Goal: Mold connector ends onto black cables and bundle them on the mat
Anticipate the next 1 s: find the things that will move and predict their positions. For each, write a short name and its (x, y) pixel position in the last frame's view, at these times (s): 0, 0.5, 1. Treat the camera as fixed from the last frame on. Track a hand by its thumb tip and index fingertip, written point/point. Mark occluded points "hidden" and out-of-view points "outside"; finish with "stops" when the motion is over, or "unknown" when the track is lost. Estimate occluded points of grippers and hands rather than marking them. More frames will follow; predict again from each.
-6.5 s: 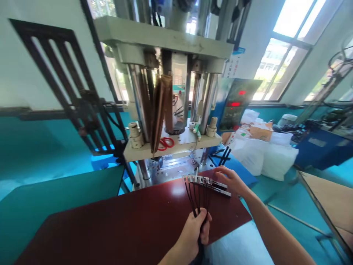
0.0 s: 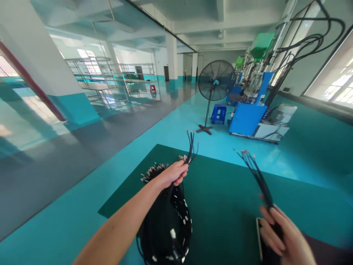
bunch of black cables: (268, 200) (204, 192) (203, 203)
left hand: (188, 164)/(186, 169) (163, 187)/(166, 185) (171, 184)/(174, 170)
right hand: (271, 209)/(264, 203) (190, 181)/(193, 179) (192, 193)/(194, 192)

